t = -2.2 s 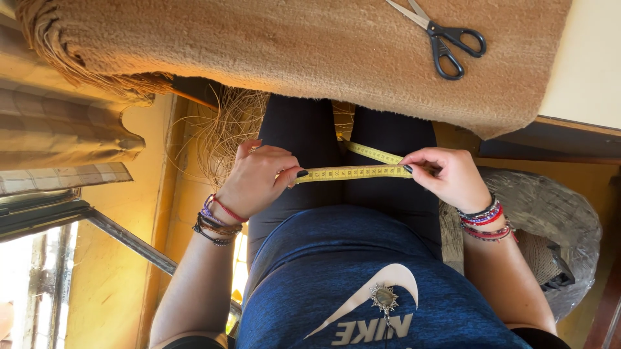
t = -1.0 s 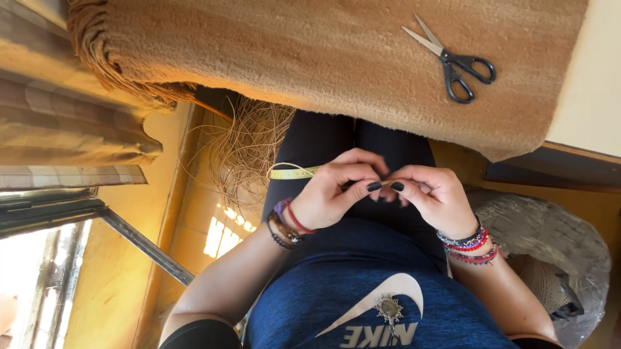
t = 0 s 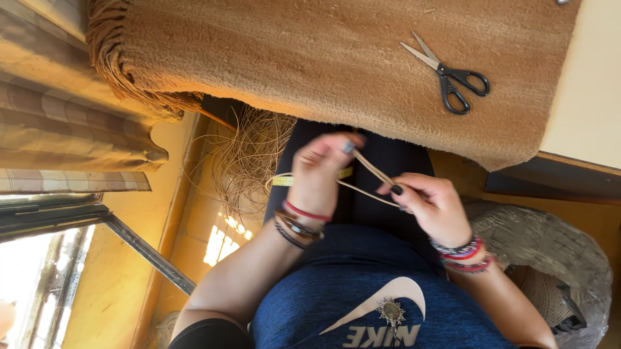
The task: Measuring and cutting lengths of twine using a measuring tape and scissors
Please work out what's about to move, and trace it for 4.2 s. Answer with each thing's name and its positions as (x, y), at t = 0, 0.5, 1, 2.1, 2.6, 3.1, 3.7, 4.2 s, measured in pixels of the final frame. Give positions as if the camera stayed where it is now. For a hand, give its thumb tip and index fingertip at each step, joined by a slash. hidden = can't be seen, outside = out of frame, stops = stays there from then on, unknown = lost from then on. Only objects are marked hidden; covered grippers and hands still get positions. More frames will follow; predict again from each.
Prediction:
length of tan twine: (374, 170) (381, 191) (387, 167) (405, 193) (377, 164) (403, 164) (399, 149) (408, 167)
left hand: (351, 142)/(356, 140) (336, 151)/(318, 112) (304, 160)/(301, 162) (402, 197)/(397, 192) (295, 156)/(295, 158) (386, 167)/(381, 176) (405, 156)/(416, 168) (412, 174)/(405, 203)
right hand: (391, 187)/(385, 199) (439, 202)/(431, 210) (489, 193)/(476, 198) (410, 194)/(405, 195) (469, 188)/(459, 189) (427, 169)/(417, 168) (406, 151)/(390, 145) (414, 164)/(403, 166)

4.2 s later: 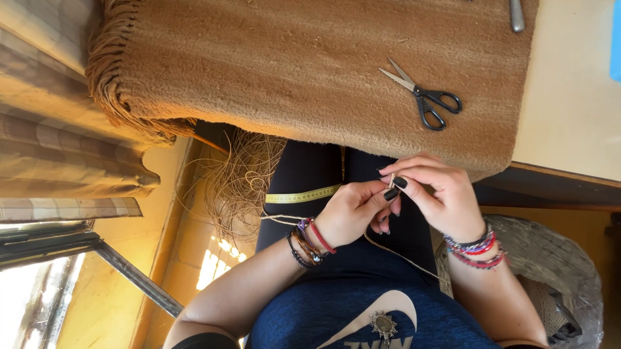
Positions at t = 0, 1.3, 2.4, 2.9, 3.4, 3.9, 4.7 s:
length of tan twine: (391, 182) (349, 184) (381, 185) (386, 192) (375, 192) (371, 184) (289, 173)
left hand: (395, 189)/(391, 216) (258, 152)/(207, 127) (358, 193)/(356, 192) (390, 213)/(387, 157) (376, 204)/(376, 159) (353, 186)/(352, 185) (258, 178)/(265, 167)
right hand: (396, 178)/(386, 182) (429, 197)/(423, 207) (418, 194)/(409, 199) (403, 196)/(397, 192) (397, 196)/(388, 187) (400, 182)/(384, 185) (337, 178)/(329, 183)

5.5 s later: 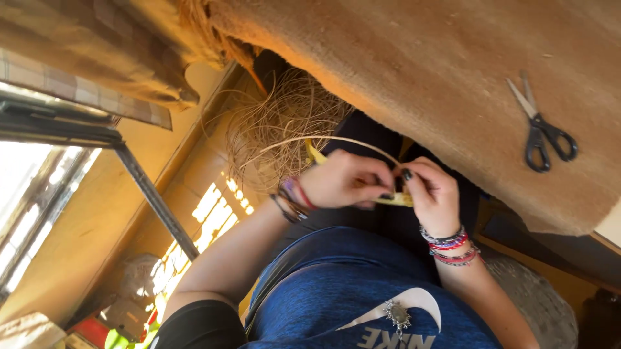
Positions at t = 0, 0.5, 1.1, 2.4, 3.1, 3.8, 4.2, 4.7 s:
yellow measuring tape: (393, 199) (430, 215) (458, 223) (474, 229) (480, 213) (470, 216) (443, 190) (425, 200)
length of tan twine: (335, 139) (380, 145) (429, 156) (417, 154) (417, 149) (404, 148) (422, 166) (395, 167)
left hand: (388, 198)/(391, 194) (436, 225)/(440, 220) (409, 199)/(418, 198) (466, 232)/(471, 225) (454, 210)/(454, 207) (447, 190)/(449, 197) (385, 126)/(385, 132) (355, 129)/(340, 127)
right hand: (405, 170)/(396, 168) (440, 196)/(433, 191) (476, 204)/(463, 202) (476, 205)/(463, 205) (480, 204)/(464, 197) (463, 206)/(460, 190) (473, 228)/(467, 222) (453, 223)/(448, 218)

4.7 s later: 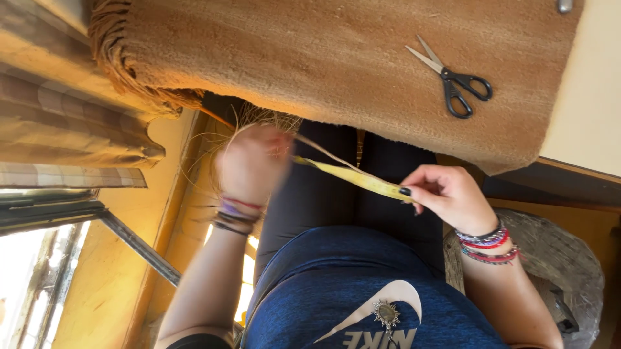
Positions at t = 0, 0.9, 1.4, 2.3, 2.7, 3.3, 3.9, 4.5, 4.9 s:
yellow measuring tape: (357, 178) (367, 170) (364, 195) (369, 186) (396, 195) (399, 197) (386, 197) (381, 199) (287, 181)
length of tan twine: (335, 158) (369, 164) (357, 189) (361, 180) (381, 192) (392, 193) (383, 193) (379, 193) (362, 192)
left hand: (283, 136)/(273, 137) (302, 151)/(299, 155) (322, 173)/(325, 158) (292, 167)/(293, 171) (382, 200)/(384, 180) (378, 190)/(371, 191) (375, 190)/(366, 192) (369, 194)/(366, 192) (355, 195)/(350, 198)
right hand: (408, 192)/(402, 189) (441, 187)/(433, 186) (414, 196)/(407, 195) (447, 199)/(437, 199) (418, 200)/(412, 199) (420, 195)/(408, 189) (397, 201)/(389, 192) (391, 200)/(385, 194) (361, 197)/(363, 190)

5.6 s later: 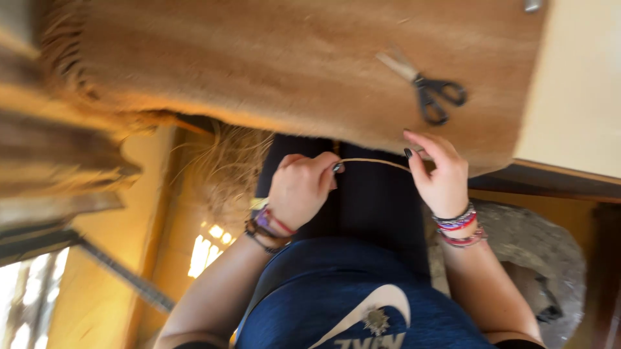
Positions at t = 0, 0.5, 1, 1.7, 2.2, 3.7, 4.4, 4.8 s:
length of tan twine: (369, 160) (383, 132) (334, 145) (358, 179) (364, 182) (340, 176) (352, 189) (360, 234)
black-handled scissors: (421, 82) (415, 86) (397, 158) (343, 205) (345, 211) (388, 112) stops
left hand: (333, 168)/(338, 165) (347, 136)/(349, 143) (324, 147)/(331, 156) (325, 192)/(336, 209) (334, 204)/(331, 228) (343, 179)/(345, 170) (353, 185)/(355, 185) (357, 215)/(351, 211)
right hand: (411, 151)/(405, 133) (429, 119)/(432, 83) (396, 199)/(396, 172) (341, 235)/(344, 214) (351, 233)/(350, 222) (360, 197)/(346, 200) (366, 196)/(360, 211) (360, 213)/(361, 223)

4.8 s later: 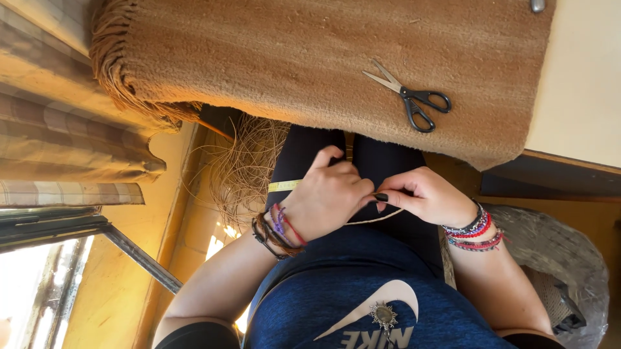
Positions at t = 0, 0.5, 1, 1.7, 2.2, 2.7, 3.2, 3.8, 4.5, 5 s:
length of tan twine: (376, 215) (370, 177) (395, 194) (401, 207) (387, 182) (375, 154) (396, 164) (400, 177) (392, 172) (395, 185)
left hand: (373, 195)/(367, 192) (293, 168)/(292, 172) (390, 196)/(378, 199) (407, 196)/(391, 196) (345, 182)/(337, 148) (291, 147)/(289, 146) (318, 166)/(338, 157) (359, 181)/(365, 180) (359, 171)/(364, 176) (393, 192)/(394, 176)
right hand: (376, 197)/(376, 207) (456, 190)/(453, 204) (406, 195)/(399, 206) (409, 190)/(411, 197) (447, 186)/(441, 192) (486, 178)/(476, 190) (468, 178)/(458, 184) (447, 184)/(437, 188) (425, 178)/(415, 183) (402, 184)/(395, 186)

